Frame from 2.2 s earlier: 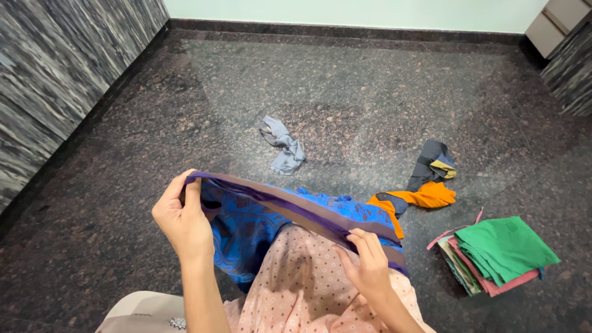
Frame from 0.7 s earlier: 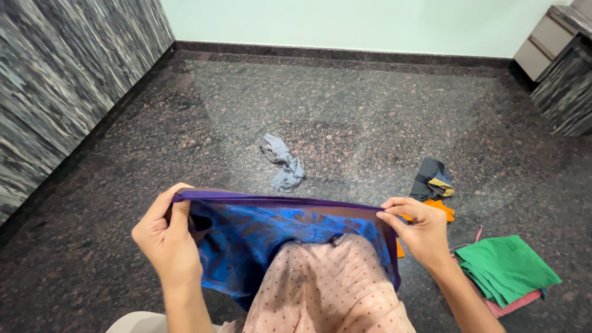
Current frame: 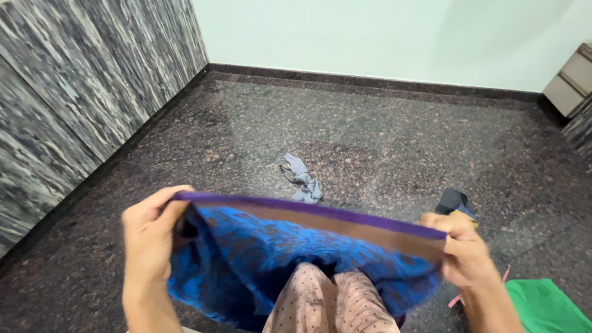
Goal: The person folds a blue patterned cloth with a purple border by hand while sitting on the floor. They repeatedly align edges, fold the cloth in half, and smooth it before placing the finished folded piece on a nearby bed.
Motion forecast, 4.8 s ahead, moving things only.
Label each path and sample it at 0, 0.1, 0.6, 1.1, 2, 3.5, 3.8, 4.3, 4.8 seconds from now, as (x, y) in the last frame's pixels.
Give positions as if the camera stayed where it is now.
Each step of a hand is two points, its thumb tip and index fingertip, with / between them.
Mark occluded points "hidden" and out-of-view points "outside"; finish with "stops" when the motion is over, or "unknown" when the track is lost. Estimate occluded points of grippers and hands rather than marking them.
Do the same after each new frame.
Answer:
blue patterned cloth with purple border: (291, 240) (287, 244) (323, 244) (333, 250) (294, 243) stops
left hand: (184, 194)/(191, 186) (205, 187)/(206, 179) (323, 244)/(326, 247) (324, 229)/(330, 229) (267, 200)/(274, 198) (253, 214)/(255, 207) (251, 213)/(253, 207) stops
right hand: (416, 232)/(405, 231) (380, 227)/(378, 227) (333, 277)/(325, 263) (320, 298)/(317, 261) (327, 293)/(324, 271) (345, 261)/(356, 244) (362, 260)/(363, 255) (376, 249)/(377, 243) (353, 254)/(358, 245)

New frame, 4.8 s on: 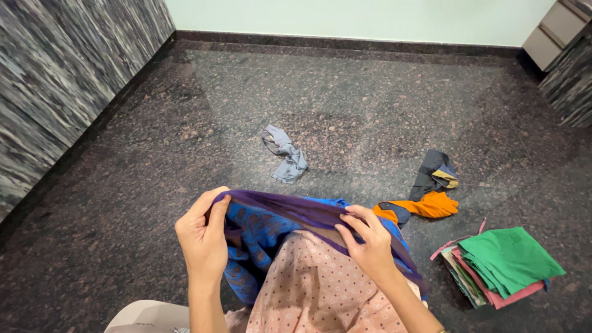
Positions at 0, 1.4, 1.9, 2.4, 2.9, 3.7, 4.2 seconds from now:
left hand: (226, 196)/(228, 190) (223, 196)/(226, 191) (218, 198)/(220, 191) (214, 197)/(217, 190) (215, 197)/(216, 191) (204, 196)/(206, 190) (198, 196)/(201, 191)
right hand: (340, 226)/(345, 217) (340, 236)/(344, 225) (358, 223)/(360, 218) (353, 231)/(360, 219) (351, 225)/(351, 218) (369, 214)/(369, 206) (358, 230)/(356, 227)

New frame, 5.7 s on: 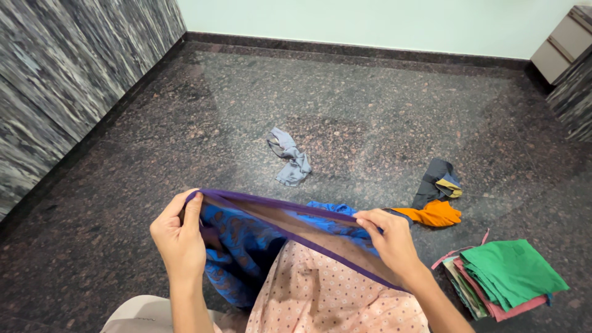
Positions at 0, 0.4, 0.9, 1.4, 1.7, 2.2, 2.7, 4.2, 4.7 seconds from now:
blue patterned cloth with purple border: (268, 229) (272, 226) (272, 232) (265, 227) (260, 230) (274, 216) (322, 242) (291, 229) (295, 228)
left hand: (198, 196)/(201, 191) (189, 190)/(196, 188) (189, 192)/(195, 190) (187, 194)/(192, 191) (189, 195)/(193, 193) (172, 180)/(176, 174) (333, 217)/(341, 210) (203, 195)/(212, 191) (220, 192)/(228, 188)
right hand: (361, 220)/(360, 212) (359, 251)/(353, 245) (329, 252)/(332, 243) (353, 243)/(351, 239) (357, 228)/(357, 228) (392, 202)/(388, 199) (335, 206)/(327, 204) (405, 252)/(406, 243) (408, 223)/(411, 221)

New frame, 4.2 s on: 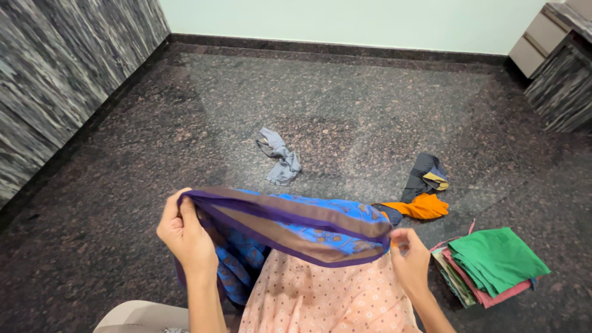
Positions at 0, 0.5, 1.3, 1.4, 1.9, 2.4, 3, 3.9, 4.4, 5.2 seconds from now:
blue patterned cloth with purple border: (278, 227) (282, 225) (284, 219) (284, 217) (287, 217) (277, 216) (280, 216) (302, 221) (308, 225) (301, 219)
left hand: (186, 196)/(195, 191) (204, 192)/(211, 188) (224, 190)/(233, 186) (224, 189)/(232, 186) (226, 190)/(235, 185) (226, 193)/(233, 188) (204, 195)/(213, 190) (270, 202)/(278, 203) (263, 199)/(271, 199) (261, 199)/(269, 200)
right hand: (391, 244)/(392, 235) (393, 215)/(396, 213) (338, 230)/(333, 225) (336, 234)/(329, 226) (330, 217)/(335, 200) (335, 222)/(336, 206) (386, 189)/(378, 188) (369, 238)/(368, 228) (348, 248)/(361, 246) (389, 225)/(386, 223)

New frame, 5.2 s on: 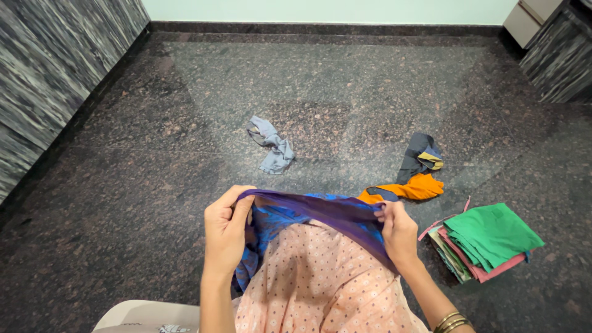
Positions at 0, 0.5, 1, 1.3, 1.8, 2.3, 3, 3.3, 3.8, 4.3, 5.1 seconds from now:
blue patterned cloth with purple border: (296, 213) (306, 217) (289, 215) (269, 213) (259, 217) (257, 216) (263, 130) (254, 85) (266, 77) (270, 96) (243, 183)
left hand: (252, 195)/(260, 196) (252, 197)/(261, 197) (216, 197)/(223, 191) (181, 196)/(188, 192) (145, 203)/(154, 198) (131, 203)/(140, 198) outside outside outside outside (267, 109)/(279, 120)
right hand: (387, 213)/(384, 212) (341, 227)/(356, 211) (388, 205)/(393, 202) (408, 198)/(412, 197) (423, 184)/(426, 179) (425, 174)/(426, 172) (475, 39)/(467, 32) outside outside outside (320, 164)/(324, 163)

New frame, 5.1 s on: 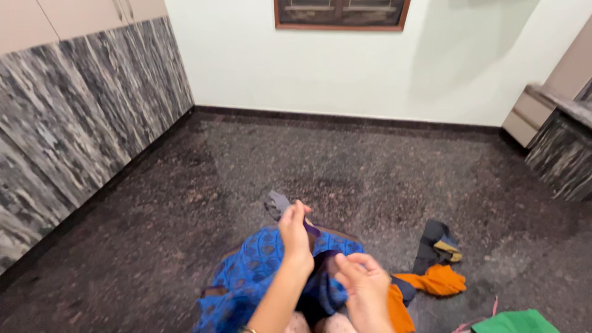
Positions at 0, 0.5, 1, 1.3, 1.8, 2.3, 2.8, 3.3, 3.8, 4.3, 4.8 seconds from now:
blue patterned cloth with purple border: (268, 273) (274, 282) (280, 274) (278, 276) (294, 284) (283, 291) (255, 287) (224, 261) (246, 254) (284, 303) (276, 312)
left hand: (297, 203)/(307, 213) (313, 261)/(315, 248) (324, 288)/(321, 283) (323, 289)/(323, 280) (300, 248)/(302, 240) (292, 239)/(298, 233) (196, 214)/(197, 206) (35, 194)/(33, 185) (22, 158)/(18, 152) (158, 273)/(160, 266) (209, 276)/(212, 268)
right hand: (344, 260)/(348, 259) (340, 282)/(346, 281) (333, 286)/(346, 281) (332, 286)/(336, 278) (332, 297)/(328, 285) (297, 263)/(299, 238) (264, 288)/(265, 271) (357, 164)/(350, 158) (420, 227)/(422, 221) (478, 320)/(470, 305) outside/(376, 320)

